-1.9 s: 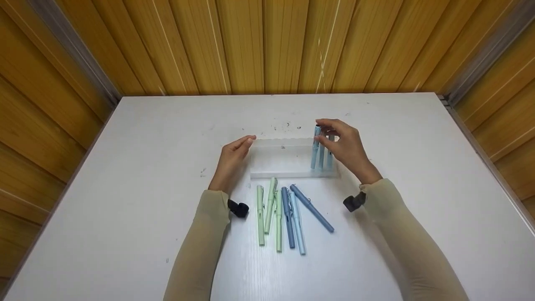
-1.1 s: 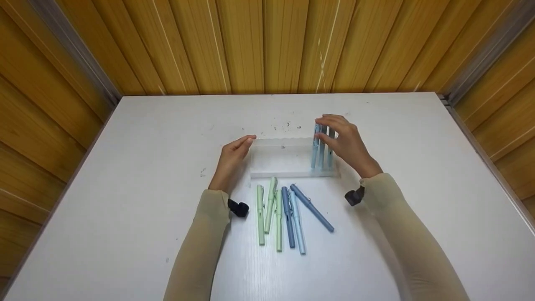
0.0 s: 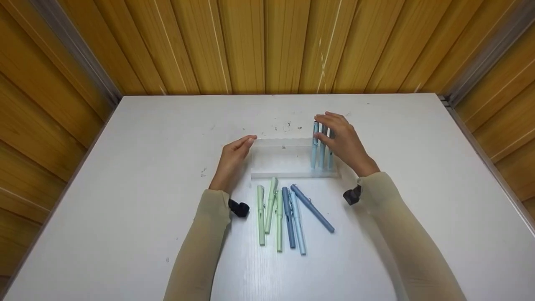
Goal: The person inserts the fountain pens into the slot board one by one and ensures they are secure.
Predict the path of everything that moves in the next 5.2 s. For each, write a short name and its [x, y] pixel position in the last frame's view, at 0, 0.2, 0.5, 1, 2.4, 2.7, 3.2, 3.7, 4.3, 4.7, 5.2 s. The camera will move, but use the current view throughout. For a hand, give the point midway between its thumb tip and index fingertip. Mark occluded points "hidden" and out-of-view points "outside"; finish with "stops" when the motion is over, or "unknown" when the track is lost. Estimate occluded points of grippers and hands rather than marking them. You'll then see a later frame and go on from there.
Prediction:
light blue fountain pen: [298, 222] [298, 222] [298, 222] [298, 222] [303, 223] [306, 222] [309, 224] [312, 221] [310, 209] [310, 198] [310, 175]
right hand: [320, 129] [319, 129] [313, 141] [302, 177] [294, 204] [298, 204] [300, 206] [301, 204] [303, 189] [305, 176] [311, 153]

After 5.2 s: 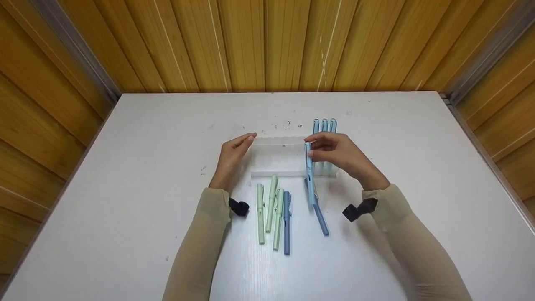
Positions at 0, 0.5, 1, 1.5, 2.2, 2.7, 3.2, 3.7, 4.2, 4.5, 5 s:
light blue fountain pen: [310, 174] [308, 151] [310, 144] [310, 144] [309, 146] stops
right hand: [311, 151] [313, 132] [317, 123] [318, 125] [315, 131] [313, 133] [312, 132] [312, 130] stops

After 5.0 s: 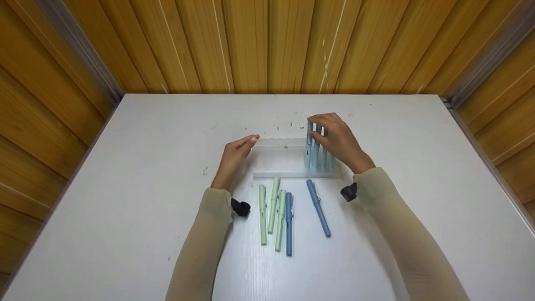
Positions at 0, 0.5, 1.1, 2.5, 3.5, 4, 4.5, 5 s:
right hand: [312, 130] [314, 131] [315, 156] [316, 189] [312, 190] stops

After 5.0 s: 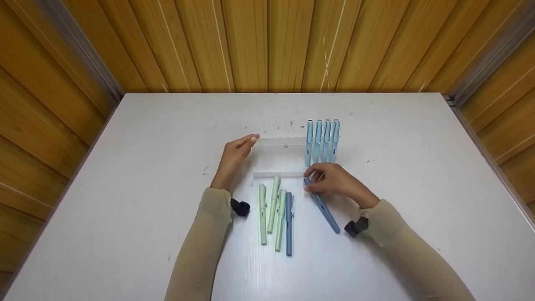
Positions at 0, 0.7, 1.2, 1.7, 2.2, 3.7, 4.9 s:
dark blue fountain pen: [322, 205] [316, 177] [311, 159] [308, 149] [305, 142] stops
right hand: [310, 187] [311, 157] [311, 140] [313, 129] [312, 123] [308, 131] [306, 131]

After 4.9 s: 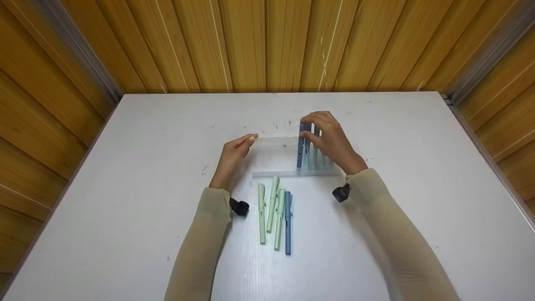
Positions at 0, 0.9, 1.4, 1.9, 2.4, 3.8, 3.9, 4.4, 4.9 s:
right hand: [305, 130] [303, 129] [304, 127] [299, 137] [292, 170] [293, 203] [294, 204] [298, 204] [301, 202]

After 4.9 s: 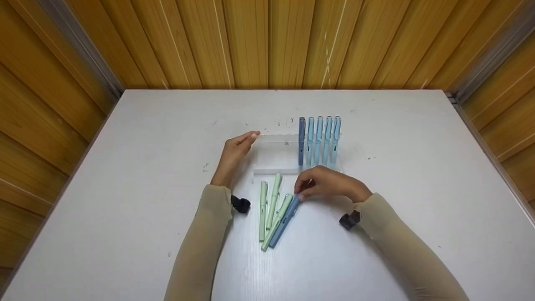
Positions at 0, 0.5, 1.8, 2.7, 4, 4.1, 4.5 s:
dark blue fountain pen: [285, 221] [285, 222] [289, 208] [296, 196] [297, 163] [297, 160] [298, 148]
right hand: [302, 200] [302, 203] [303, 188] [302, 172] [305, 139] [306, 136] [307, 125]

